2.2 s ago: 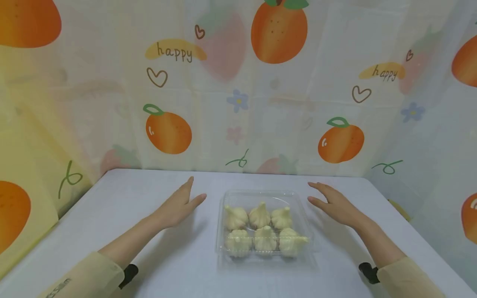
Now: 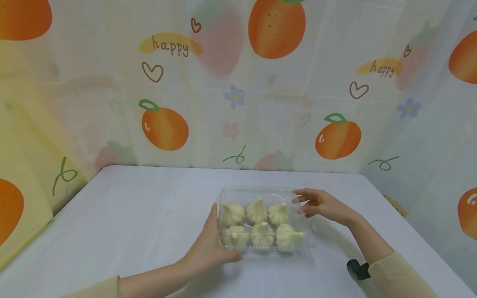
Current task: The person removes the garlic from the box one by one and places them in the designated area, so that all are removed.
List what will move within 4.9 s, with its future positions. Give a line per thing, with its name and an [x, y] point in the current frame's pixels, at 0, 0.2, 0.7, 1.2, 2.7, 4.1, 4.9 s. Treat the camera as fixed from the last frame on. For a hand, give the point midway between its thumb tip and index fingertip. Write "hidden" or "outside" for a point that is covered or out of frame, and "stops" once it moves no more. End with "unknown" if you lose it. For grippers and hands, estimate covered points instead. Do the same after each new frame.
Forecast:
left hand: [225, 227] [224, 229] [227, 229] [226, 228] [223, 227] [218, 230] [215, 229]

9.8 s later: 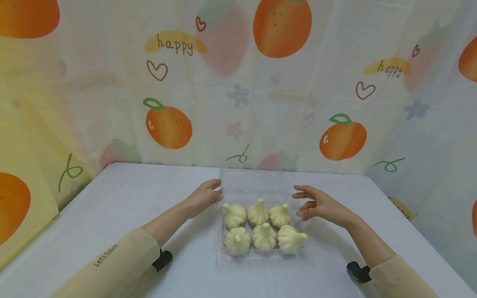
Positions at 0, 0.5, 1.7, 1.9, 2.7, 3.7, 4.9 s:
left hand: [217, 187] [216, 187] [236, 216] [238, 229] [237, 240] [241, 238] [239, 228]

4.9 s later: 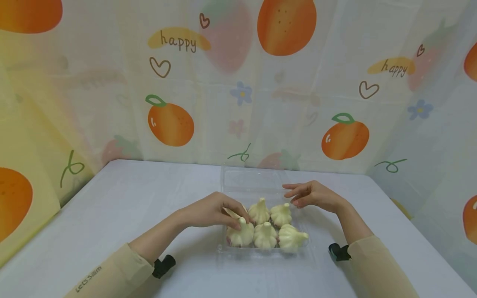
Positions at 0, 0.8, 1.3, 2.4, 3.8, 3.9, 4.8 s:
white garlic bulb: [241, 233] [234, 206] [221, 186] [199, 183] [192, 194] [192, 194] [198, 196]
left hand: [241, 226] [231, 198] [217, 178] [194, 176] [190, 184] stops

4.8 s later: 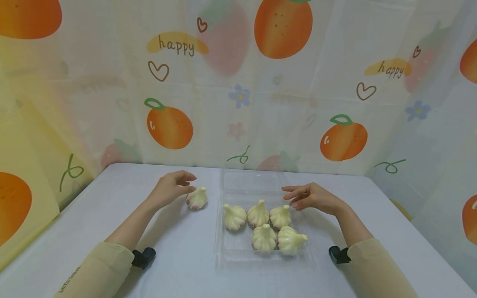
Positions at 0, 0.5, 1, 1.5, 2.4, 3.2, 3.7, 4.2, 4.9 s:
left hand: [191, 183] [199, 180] [209, 178] [227, 184] [255, 211] [265, 228] [264, 232] stops

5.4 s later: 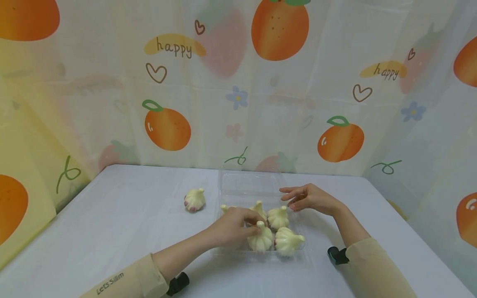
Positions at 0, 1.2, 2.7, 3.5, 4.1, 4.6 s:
white garlic bulb: [260, 238] [242, 210] [182, 177] [168, 185] [163, 195] [162, 197]
left hand: [259, 229] [239, 202] [177, 168] [165, 177] [162, 186] [162, 189]

